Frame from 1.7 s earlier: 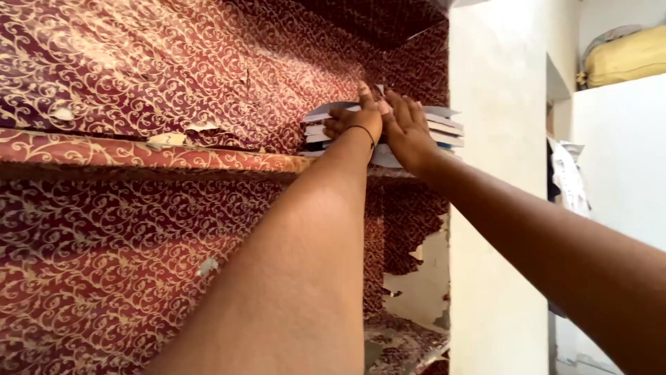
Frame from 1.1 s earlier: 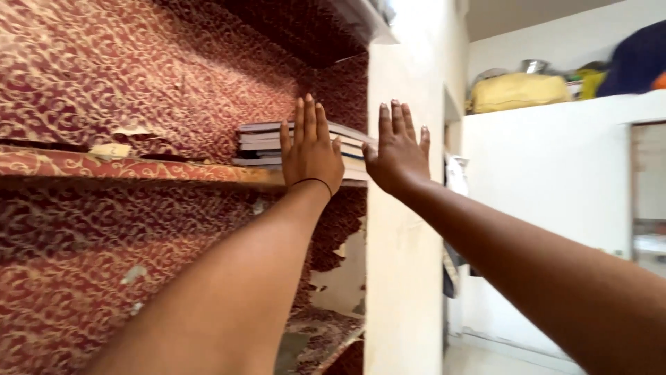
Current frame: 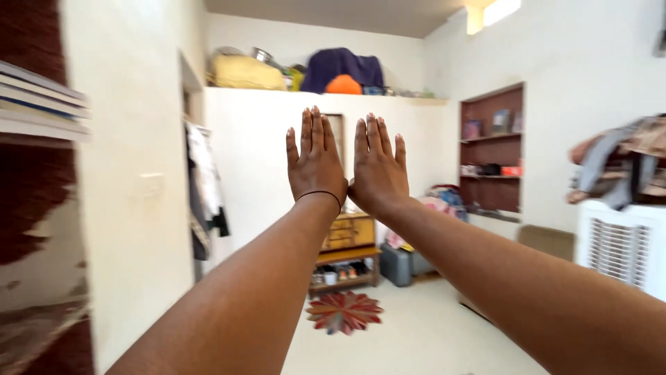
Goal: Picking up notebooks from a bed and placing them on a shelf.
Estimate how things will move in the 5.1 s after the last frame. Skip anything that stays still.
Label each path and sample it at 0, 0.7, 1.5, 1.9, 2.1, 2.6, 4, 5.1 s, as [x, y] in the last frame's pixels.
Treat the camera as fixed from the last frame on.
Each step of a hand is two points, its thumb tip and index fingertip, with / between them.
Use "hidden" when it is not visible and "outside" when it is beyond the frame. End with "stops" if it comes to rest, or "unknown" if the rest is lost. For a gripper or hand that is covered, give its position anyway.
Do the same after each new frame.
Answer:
left hand: [338, 176]/[321, 113] [534, 282]/[502, 219] outside outside outside outside outside outside
right hand: [347, 182]/[365, 119] [542, 293]/[559, 224] outside outside outside outside outside outside

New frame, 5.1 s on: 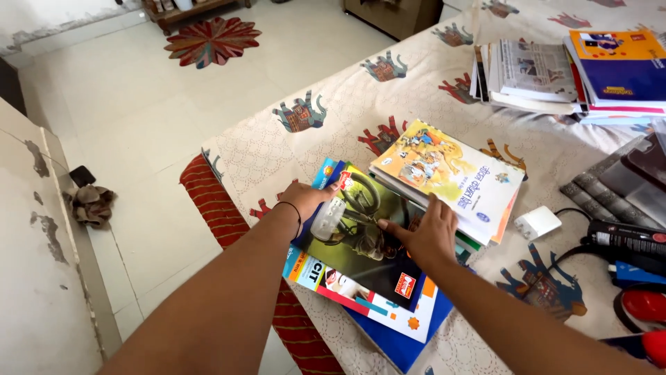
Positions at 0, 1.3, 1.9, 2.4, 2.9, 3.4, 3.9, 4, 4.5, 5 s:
bundle of books with black-green motorbike cover: [359, 240] [209, 19] hidden hidden hidden hidden hidden hidden hidden hidden
left hand: [340, 187]/[323, 203] [152, 33]/[168, 54] unknown
right hand: [380, 225]/[435, 195] [355, 39]/[357, 56] outside unknown

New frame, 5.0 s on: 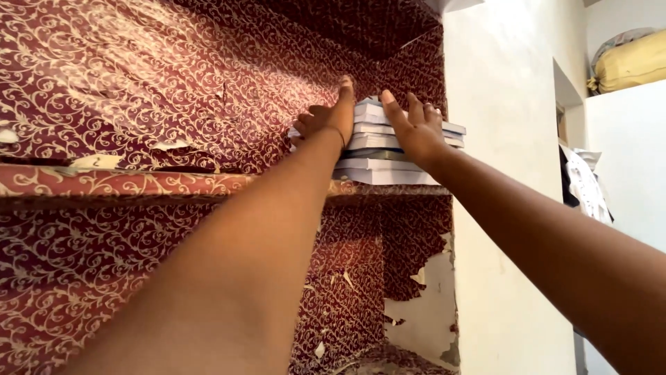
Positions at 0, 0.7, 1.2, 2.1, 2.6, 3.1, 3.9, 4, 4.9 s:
bundle of books with black-green motorbike cover: [373, 112] [367, 120] [319, 151] [319, 151] hidden hidden hidden hidden hidden
left hand: [347, 78]/[309, 112] [347, 93]/[327, 110] [416, 115]/[379, 102] outside unknown
right hand: [384, 96]/[414, 92] [385, 115]/[401, 101] [432, 146]/[460, 126] outside unknown

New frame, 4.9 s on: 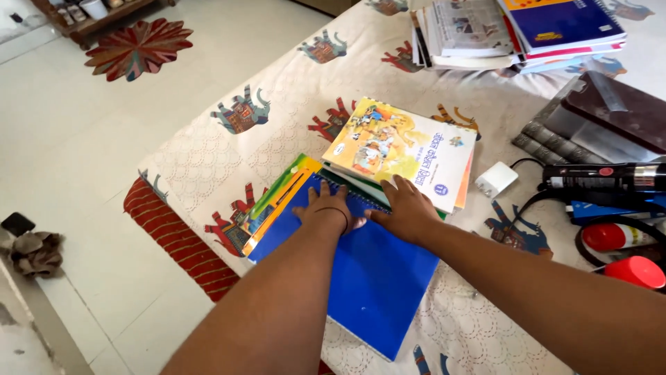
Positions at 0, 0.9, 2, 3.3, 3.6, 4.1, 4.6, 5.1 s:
bundle of notebooks with blue spiral cover: [354, 260] [354, 260] [328, 273] [312, 250] [298, 260] [279, 259] [131, 164] hidden
left hand: [368, 221]/[342, 187] [351, 250]/[307, 190] [340, 252]/[291, 197] [260, 188]/[244, 208] [238, 198]/[227, 214] [222, 206]/[201, 236] [18, 140]/[55, 168] unknown
right hand: [367, 215]/[386, 180] [341, 253]/[381, 215] [341, 260]/[359, 221] [348, 206]/[365, 209] [366, 204]/[359, 204] [323, 227]/[315, 231] [237, 129]/[233, 149] outside

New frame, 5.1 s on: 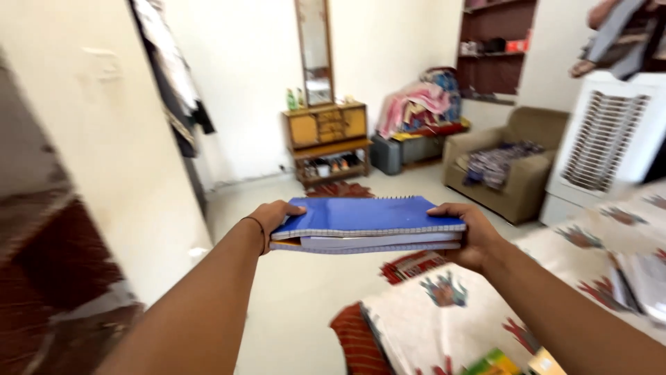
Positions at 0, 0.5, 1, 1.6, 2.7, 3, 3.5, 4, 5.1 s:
bundle of notebooks with blue spiral cover: [366, 222] [278, 105] outside outside outside outside outside outside outside
left hand: [303, 209]/[297, 218] [172, 79]/[175, 90] outside outside outside outside outside outside outside
right hand: [433, 210]/[431, 214] [362, 78]/[335, 78] outside outside outside outside outside outside outside

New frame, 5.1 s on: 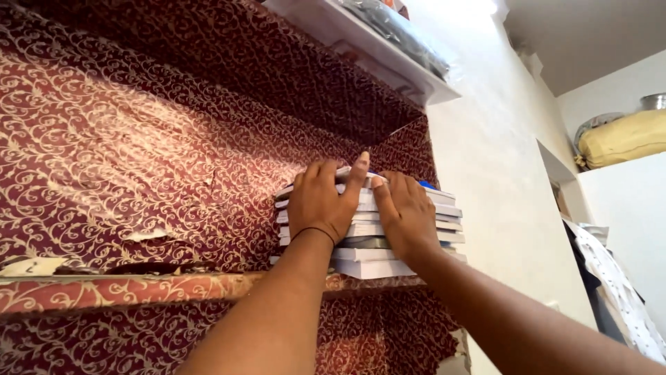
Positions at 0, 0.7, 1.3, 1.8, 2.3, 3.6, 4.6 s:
bundle of notebooks with blue spiral cover: [364, 190] [370, 178] [362, 180] [364, 178] [361, 195] [361, 195] hidden
left hand: [366, 161]/[339, 170] [346, 147]/[330, 145] [323, 154]/[317, 167] [325, 157]/[320, 167] [331, 175]/[322, 184] outside/[648, 188] unknown
right hand: [380, 181]/[385, 179] [351, 185]/[379, 159] [346, 200]/[372, 167] [351, 198]/[375, 162] [363, 213]/[379, 182] outside unknown

